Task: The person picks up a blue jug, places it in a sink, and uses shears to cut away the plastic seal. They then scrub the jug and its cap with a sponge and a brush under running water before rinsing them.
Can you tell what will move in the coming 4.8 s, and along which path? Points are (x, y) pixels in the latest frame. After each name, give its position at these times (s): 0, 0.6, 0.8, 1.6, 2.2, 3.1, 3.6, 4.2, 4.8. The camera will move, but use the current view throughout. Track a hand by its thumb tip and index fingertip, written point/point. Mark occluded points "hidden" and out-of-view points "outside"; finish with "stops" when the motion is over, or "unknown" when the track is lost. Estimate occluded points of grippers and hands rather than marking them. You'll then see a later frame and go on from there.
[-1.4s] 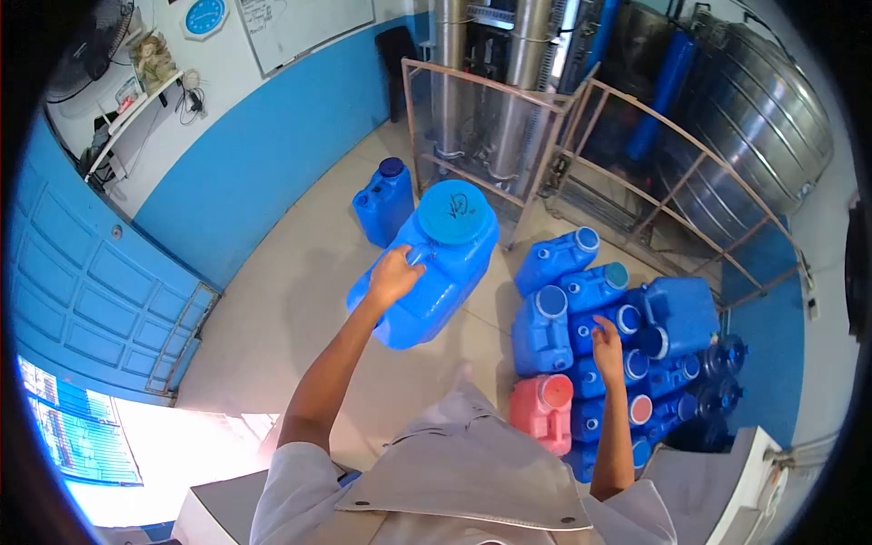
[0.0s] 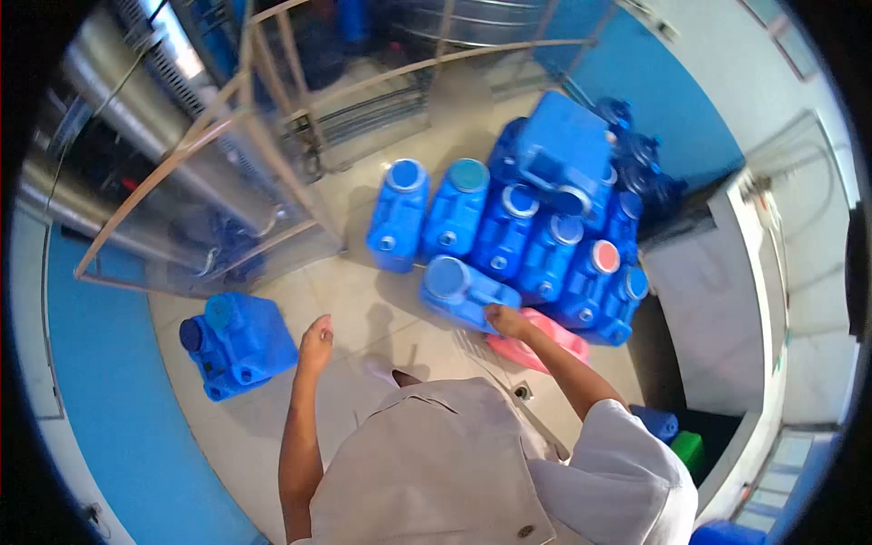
blue jug with wide mouth and spout: (563, 150) (563, 150) (563, 150) (575, 155) (688, 185) (766, 310) (761, 329) stops
teal-handled scissors: (790, 353) (790, 353) (790, 353) (790, 353) (790, 353) (786, 358) (801, 326) (810, 299) (803, 303)
white plastic bowl: (767, 207) (767, 207) (767, 207) (767, 207) (767, 207) (767, 207) (769, 209) (772, 232) (778, 267)
yellow and green sponge: (771, 210) (771, 210) (771, 210) (771, 210) (771, 210) (771, 210) (771, 210) (782, 238) (787, 272)
small blue cap: hidden hidden hidden hidden hidden (783, 283) (786, 311) stops
large round blue lid: (572, 200) (572, 200) (572, 200) (616, 196) (743, 151) (789, 333) (788, 352) stops
clear plastic seal strip: hidden hidden hidden hidden hidden (785, 322) hidden hidden (784, 345)
left hand: (330, 326)/(329, 314) (645, 261)/(642, 255) (635, 220)/(626, 211) (607, 208)/(609, 197) (737, 161)/(735, 145) (788, 312)/(791, 308) (780, 223)/(774, 224) (779, 239)/(776, 236) (779, 272)/(777, 272)
right hand: (486, 313)/(482, 305) (722, 274)/(719, 263) (743, 230)/(744, 218) (736, 213)/(738, 198) (753, 216)/(750, 206) (782, 362)/(782, 365) (798, 328)/(796, 328) (806, 299)/(804, 299) (796, 304)/(796, 307)

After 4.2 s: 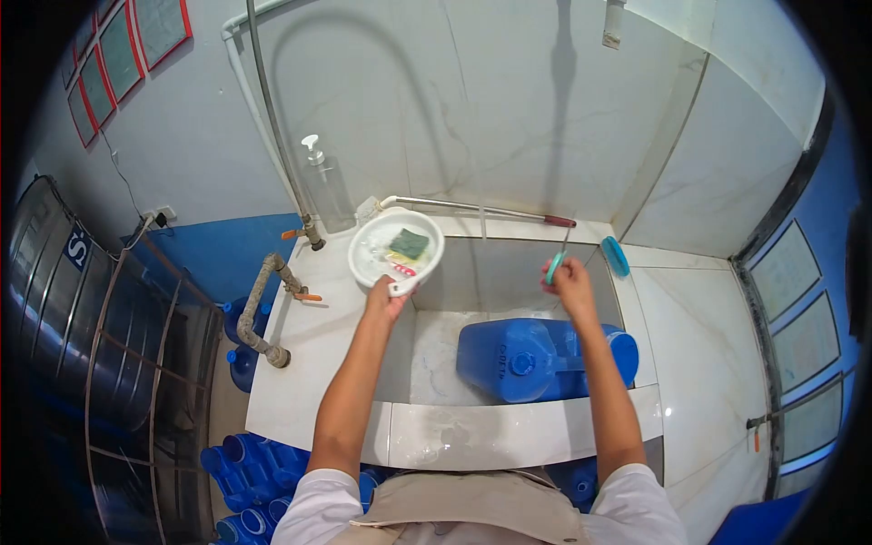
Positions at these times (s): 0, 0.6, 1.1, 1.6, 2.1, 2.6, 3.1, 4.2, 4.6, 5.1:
teal-handled scissors: (557, 262) (561, 298) (557, 301) (555, 303) (554, 305) (552, 308) (538, 306) (561, 309) (583, 315) (605, 316)
white plastic bowl: (396, 251) (468, 261) (451, 254) (453, 255) (451, 255) (450, 253) (380, 248) (345, 250) stops
yellow and green sponge: (407, 245) (481, 252) (466, 250) (463, 250) (460, 252) (463, 247) (389, 240) (356, 237) stops
small blue cap: (522, 364) (522, 364) (522, 364) (522, 364) (522, 364) (522, 364) (522, 364) (519, 360) (507, 344) (491, 323)
left hand: (392, 273)/(395, 263) (468, 282)/(472, 275) (456, 276)/(457, 268) (455, 276)/(460, 270) (453, 278)/(456, 272) (448, 277)/(452, 270) (376, 272)/(382, 263) (531, 372)/(519, 360) (529, 352)/(511, 354) (537, 365)/(525, 358)
right hand: (553, 260)/(550, 261) (539, 308)/(548, 302) (534, 308)/(545, 302) (533, 309)/(544, 301) (532, 309)/(543, 301) (530, 310)/(543, 302) (530, 310)/(540, 303) (538, 309)/(543, 304) (544, 307)/(546, 305) (551, 309)/(555, 307)

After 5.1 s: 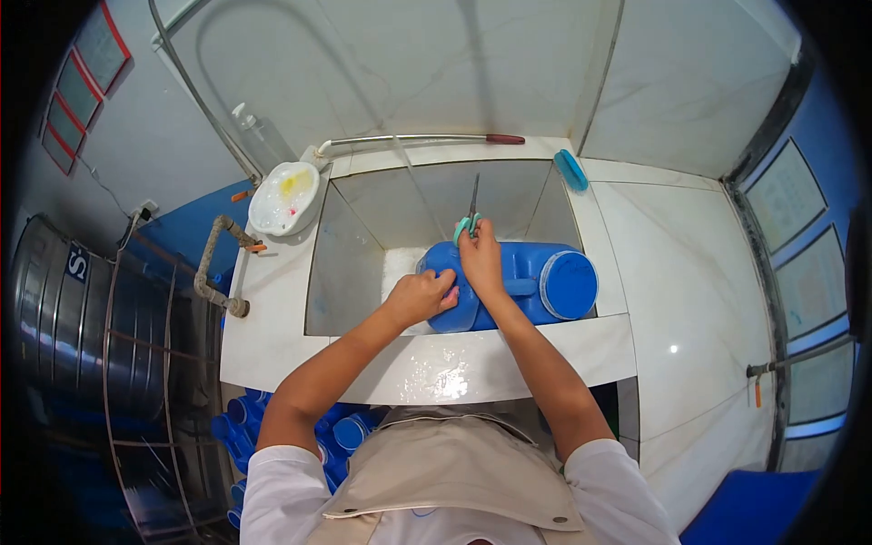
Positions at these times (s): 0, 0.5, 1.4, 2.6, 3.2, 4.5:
teal-handled scissors: (471, 217) (487, 221) (390, 257) (373, 261) (381, 261) (333, 252)
small blue cap: (405, 247) (388, 228) (376, 221) (351, 226) (355, 225) (335, 262)
left hand: (456, 288)/(441, 281) (391, 203)/(393, 218) (384, 227)/(382, 217) (354, 227)/(349, 221) (362, 231)/(352, 221) (344, 267)/(346, 250)
right hand: (464, 224)/(473, 223) (478, 225)/(477, 225) (401, 246)/(392, 280) (391, 251)/(365, 286) (405, 252)/(371, 287) (348, 259)/(348, 241)

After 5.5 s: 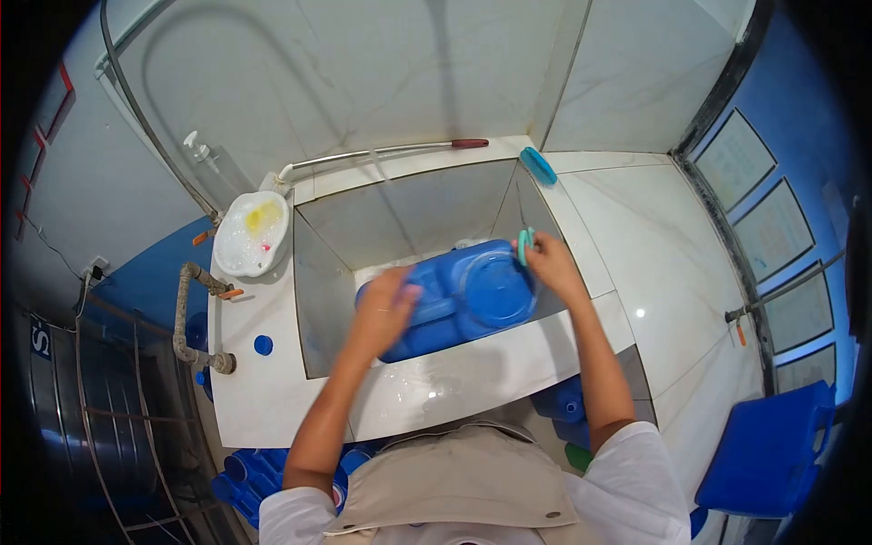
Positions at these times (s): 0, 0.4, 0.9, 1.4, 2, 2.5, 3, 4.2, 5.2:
blue jug with wide mouth and spout: (443, 302) (399, 314) (396, 314) (392, 314) (390, 308) (379, 314) (376, 321) (382, 321) (376, 308)
teal-handled scissors: (525, 241) (433, 320) (413, 303) (424, 327) (403, 320) (429, 292) (400, 275) (442, 259) (434, 258)
large round blue lid: (496, 289) (413, 309) (404, 311) (408, 312) (413, 311) (406, 320) (407, 321) (410, 316) (405, 309)
clear plastic seal strip: (412, 286) (412, 286) (412, 286) (412, 286) (412, 286) (412, 286) hidden (416, 285) (377, 272)
left hand: (416, 288)/(405, 268) (402, 285)/(407, 276) (392, 289)/(396, 277) (399, 285)/(398, 275) (399, 286)/(399, 278) (400, 280)/(396, 271) (401, 293)/(407, 286) (415, 281)/(420, 273) (399, 260)/(400, 253)
right hand: (518, 242)/(524, 245) (412, 325)/(430, 294) (403, 303)/(410, 283) (432, 314)/(410, 348) (408, 311)/(385, 332) (415, 294)/(435, 286) (417, 287)/(421, 273) (434, 272)/(449, 271) (430, 273)/(446, 271)

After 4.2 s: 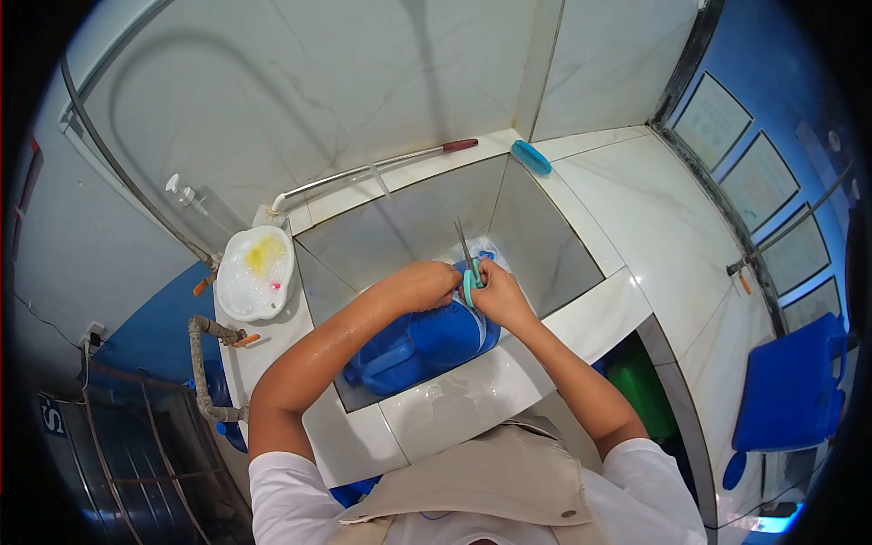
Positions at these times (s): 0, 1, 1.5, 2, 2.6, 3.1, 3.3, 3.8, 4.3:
blue jug with wide mouth and spout: (421, 341) (412, 329) (403, 336) (399, 337) (414, 335) (450, 325) (445, 320) (430, 328) (430, 328)
teal-handled scissors: (470, 267) (462, 267) (462, 271) (459, 275) (468, 278) (479, 294) (473, 324) (388, 293) (527, 278)
clear plastic seal strip: (463, 300) (413, 293) (418, 292) (388, 316) (427, 379) (517, 299) stops
left hand: (447, 294)/(450, 285) (421, 274)/(420, 268) (425, 291)/(417, 292) (389, 295)/(387, 299) (423, 378)/(421, 373) (402, 266)/(387, 253) (424, 315)/(417, 303) (471, 357)/(444, 360) (450, 341)/(413, 338)
right hand: (466, 281)/(478, 278) (462, 283)/(476, 278) (458, 285)/(473, 279) (458, 289)/(470, 280) (461, 293)/(472, 281) (474, 310)/(482, 284) (459, 329)/(473, 300) (379, 304)/(384, 289) (511, 292)/(501, 272)

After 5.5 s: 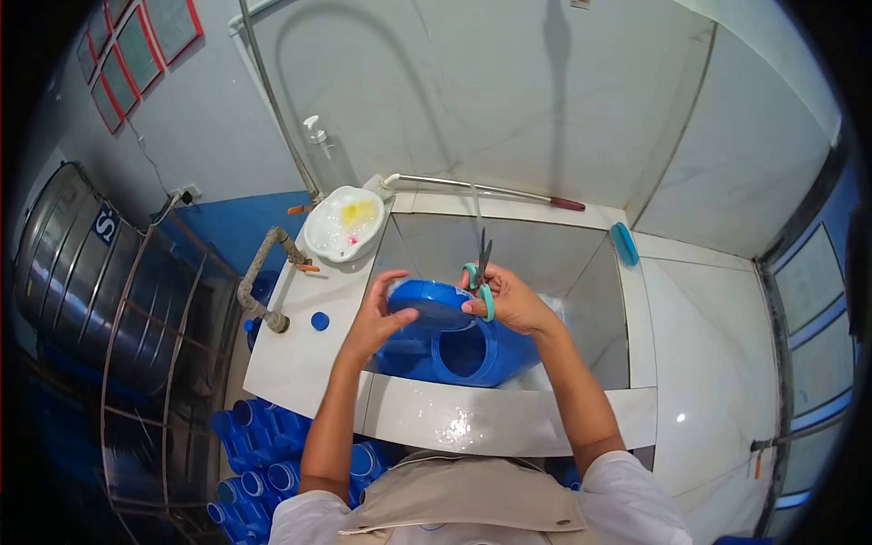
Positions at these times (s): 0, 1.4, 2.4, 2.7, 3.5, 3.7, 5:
teal-handled scissors: (481, 278) (476, 329) (530, 240) (536, 238) (352, 294) (343, 288) (343, 288)
yellow and green sponge: (354, 213) (354, 213) (354, 213) (354, 213) (354, 213) (354, 213) (423, 226)
large round blue lid: (429, 304) (447, 268) (432, 262) (379, 224) (265, 283) (278, 305) (418, 266)
clear plastic seal strip: (433, 290) (447, 299) (505, 282) (533, 296) hidden hidden hidden
left hand: (416, 303)/(408, 269) (437, 305)/(438, 302) (413, 262)/(411, 254) (364, 223)/(367, 217) (259, 283)/(271, 274) (275, 306)/(286, 294) (396, 234)/(433, 238)
right hand: (464, 305)/(460, 282) (482, 321)/(471, 353) (519, 240)/(525, 236) (538, 244)/(543, 239) (353, 287)/(353, 282) (324, 242)/(334, 245) (414, 231)/(419, 225)

